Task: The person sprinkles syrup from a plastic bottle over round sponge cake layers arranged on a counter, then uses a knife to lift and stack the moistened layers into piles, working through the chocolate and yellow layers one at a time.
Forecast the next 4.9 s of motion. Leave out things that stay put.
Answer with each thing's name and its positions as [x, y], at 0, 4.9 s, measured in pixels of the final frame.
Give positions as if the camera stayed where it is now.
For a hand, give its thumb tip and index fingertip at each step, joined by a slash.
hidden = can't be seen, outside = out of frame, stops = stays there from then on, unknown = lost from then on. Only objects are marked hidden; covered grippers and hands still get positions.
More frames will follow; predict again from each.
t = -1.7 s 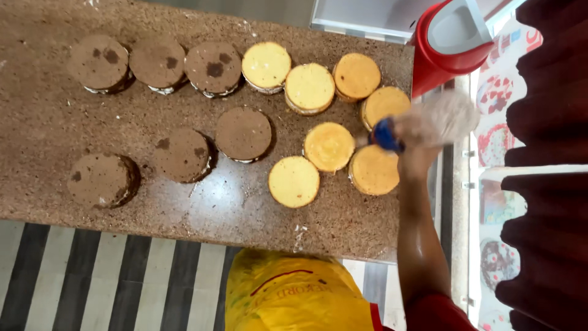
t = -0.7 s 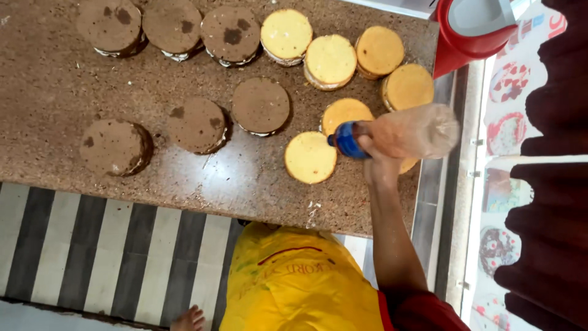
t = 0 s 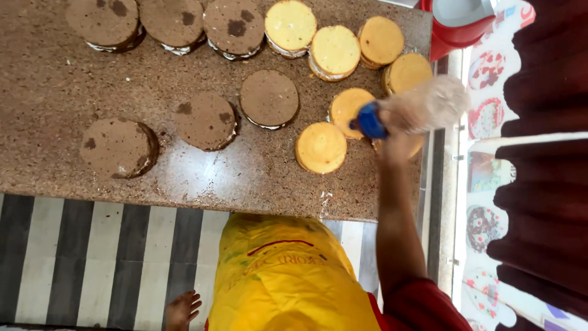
clear plastic bottle with blue label: [412, 109] [344, 29]
right hand: [381, 120]/[393, 111] [318, 33]/[333, 25]

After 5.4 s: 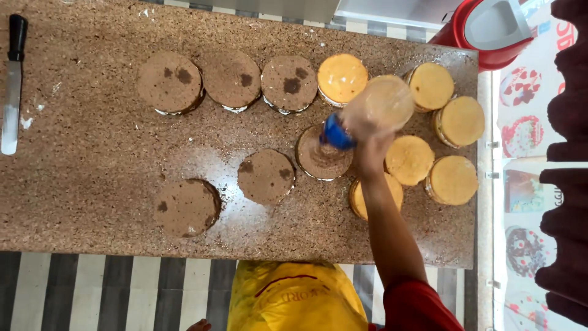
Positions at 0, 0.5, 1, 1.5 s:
clear plastic bottle with blue label: [369, 112] [372, 143] [435, 113] [379, 157]
right hand: [366, 126]/[374, 118] [378, 139]/[379, 131] [406, 125]/[414, 120] [350, 151]/[354, 143]

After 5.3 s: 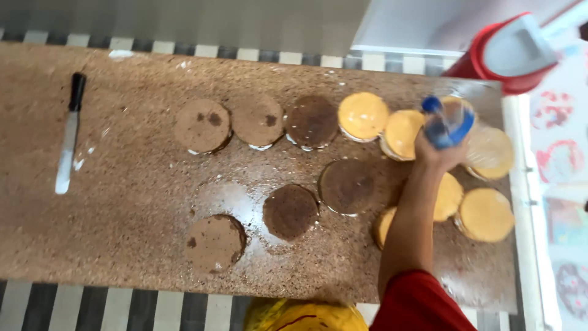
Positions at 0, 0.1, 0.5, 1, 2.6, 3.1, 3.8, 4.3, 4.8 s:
clear plastic bottle with blue label: [459, 133] [450, 185] outside outside hidden hidden hidden hidden hidden
plastic bottle of red-orange syrup: hidden hidden hidden hidden outside outside outside [250, 258] [219, 246]
right hand: [469, 123]/[456, 113] [466, 184]/[456, 171] outside outside outside outside outside [212, 259]/[247, 230] [186, 257]/[225, 222]

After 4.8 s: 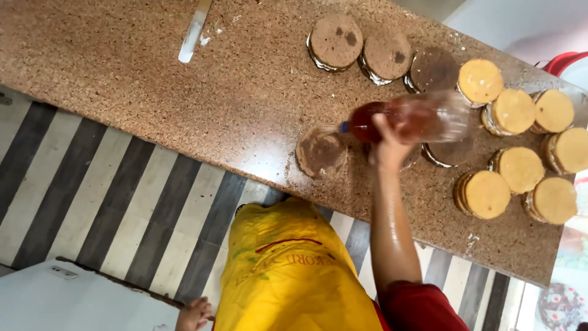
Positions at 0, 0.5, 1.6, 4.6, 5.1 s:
plastic bottle of red-orange syrup: [409, 120] [402, 134] [582, 73] [425, 2] outside
left hand: [204, 293]/[211, 293] [187, 279]/[189, 278] unknown
right hand: [374, 123]/[401, 108] [380, 140]/[411, 131] [560, 66]/[568, 54] outside outside

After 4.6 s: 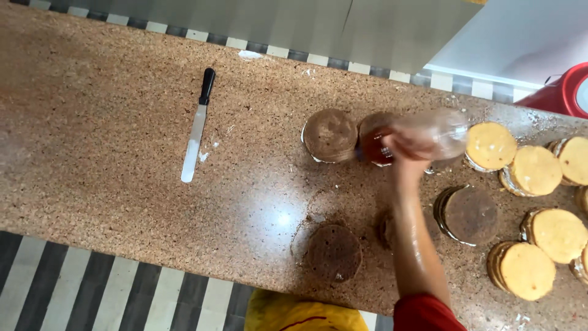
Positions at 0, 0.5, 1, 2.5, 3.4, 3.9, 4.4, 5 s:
plastic bottle of red-orange syrup: [413, 138] [442, 119] [499, 149] hidden hidden hidden hidden hidden
black-handled palette knife: [198, 124] [198, 124] [198, 124] hidden hidden outside outside outside
round yellow sponge cake: [582, 265] [582, 265] [582, 265] [582, 265] [582, 265] [582, 265] [582, 265] outside
right hand: [381, 125]/[402, 109] [416, 115]/[441, 108] [463, 138]/[489, 131] unknown

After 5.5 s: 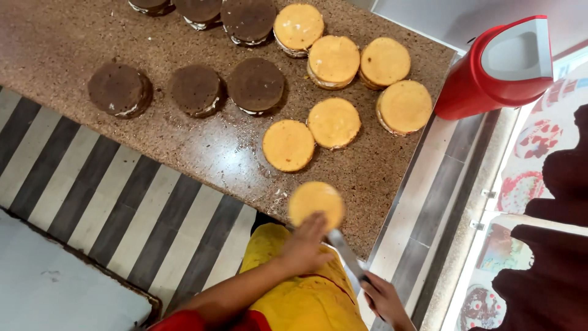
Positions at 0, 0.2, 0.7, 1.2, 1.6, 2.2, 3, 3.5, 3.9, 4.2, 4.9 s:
black-handled palette knife: [351, 262] [295, 222] [363, 232] [343, 190] [377, 154] [351, 122] [374, 93] [404, 103] [394, 99] [385, 101] [415, 101]
round yellow sponge cake: [316, 207] [245, 178] [207, 153] [207, 153] [207, 153] [207, 153] hidden hidden hidden hidden hidden
round yellow sponge cake: [334, 122] [334, 122] [334, 122] [314, 104] stops
round yellow sponge cake: [405, 106] [405, 106] [405, 106] [405, 106] [403, 97] [345, 50] [338, 49] stops
round yellow sponge cake with dark speck: [385, 61] [385, 61] [385, 61] [385, 61] [385, 61] [385, 61] [375, 17] outside outside [375, 15] [440, 48]
left hand: [331, 254]/[325, 218] [272, 217]/[257, 187] [294, 163]/[288, 137] [334, 130]/[334, 110] [399, 131]/[406, 104] [354, 97]/[349, 69] [388, 54]/[384, 30] [384, 23]/[387, 5] [376, 4]/outside [380, 23]/[383, 17] [416, 66]/[416, 53]
right hand: [362, 279]/[359, 269] [306, 236]/[304, 227] [361, 253]/[360, 246] [347, 209]/[344, 208] [372, 170]/[369, 167] [353, 142]/[353, 136] [375, 107]/[373, 105] [397, 128]/[404, 123] [395, 123]/[396, 122] [389, 118]/[385, 120] [408, 110]/[407, 109]

